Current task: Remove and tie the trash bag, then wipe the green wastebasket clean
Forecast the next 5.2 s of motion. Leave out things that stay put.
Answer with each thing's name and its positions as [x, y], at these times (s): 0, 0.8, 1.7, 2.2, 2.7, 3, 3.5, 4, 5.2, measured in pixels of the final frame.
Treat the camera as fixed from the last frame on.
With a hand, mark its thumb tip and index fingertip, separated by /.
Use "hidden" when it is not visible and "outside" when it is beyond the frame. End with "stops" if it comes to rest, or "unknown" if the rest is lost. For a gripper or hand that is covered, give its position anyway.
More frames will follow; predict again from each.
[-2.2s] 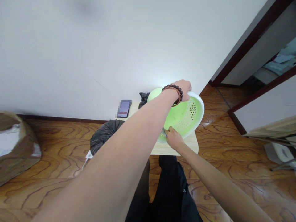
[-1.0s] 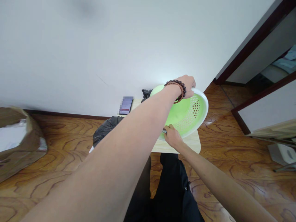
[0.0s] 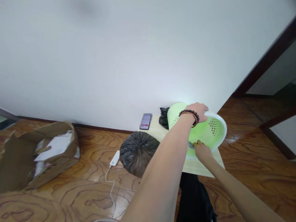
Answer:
green wastebasket with white rim: [200, 130] [197, 130] [196, 137] [197, 133] [197, 133] [195, 131] [198, 129] stops
small gray wiping cloth: [191, 145] [188, 140] [190, 143] [200, 137] [177, 138] [193, 136] [193, 134] [190, 137] [187, 135]
left hand: [203, 117]/[207, 114] [184, 115]/[189, 109] [178, 129]/[167, 116] [192, 116]/[189, 104] [193, 117]/[184, 117] [189, 112]/[183, 107] [190, 116]/[191, 103] [196, 110]/[203, 95] [206, 110]/[215, 103]
right hand: [199, 147]/[196, 147] [196, 145]/[192, 144] [197, 147]/[193, 147] [204, 139]/[202, 140] [182, 142]/[180, 141] [197, 138]/[194, 138] [197, 138]/[195, 138] [195, 140]/[191, 139] [190, 137]/[189, 139]

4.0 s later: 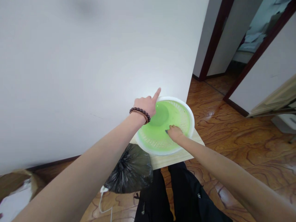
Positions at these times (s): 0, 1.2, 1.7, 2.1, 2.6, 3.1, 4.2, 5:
small gray wiping cloth: [167, 131] [164, 131] [155, 133] [164, 133] [165, 132] [168, 130] [170, 129] [161, 133]
left hand: [158, 106]/[159, 90] [167, 103]/[173, 94] [167, 102]/[173, 94] [167, 103]/[172, 93] [167, 103]/[172, 93] [166, 103]/[172, 93] [164, 105]/[169, 95] [169, 102]/[172, 93]
right hand: [171, 133]/[169, 133] [167, 132]/[168, 133] [158, 135]/[159, 137] [166, 132]/[167, 134] [168, 132]/[168, 134] [170, 131]/[170, 133] [173, 130]/[173, 131] [164, 132]/[165, 133]

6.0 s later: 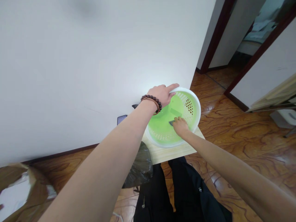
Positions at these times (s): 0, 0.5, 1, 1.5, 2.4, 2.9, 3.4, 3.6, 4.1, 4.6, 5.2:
green wastebasket with white rim: [172, 116] [172, 116] [172, 116] [174, 116] [173, 116] [173, 115] [173, 115] [174, 115] [174, 115] [174, 114] [178, 115]
small gray wiping cloth: [172, 123] [171, 126] [171, 124] [172, 124] [163, 129] [162, 129] [163, 128] [173, 123] [173, 123] [173, 123] [173, 126]
left hand: [175, 94]/[177, 84] [174, 94]/[177, 85] [174, 94]/[176, 84] [176, 93]/[178, 84] [175, 93]/[177, 84] [174, 94]/[176, 83] [175, 93]/[176, 83] [176, 93]/[177, 83] [175, 93]/[176, 83] [171, 94]/[173, 84] [162, 103]/[164, 86]
right hand: [174, 125]/[173, 127] [174, 127]/[172, 128] [174, 126]/[173, 127] [174, 126]/[173, 128] [168, 129]/[167, 131] [167, 129]/[166, 130] [167, 128]/[166, 130] [175, 125]/[174, 126] [175, 125]/[174, 125] [176, 124]/[175, 125] [178, 127]/[176, 128]

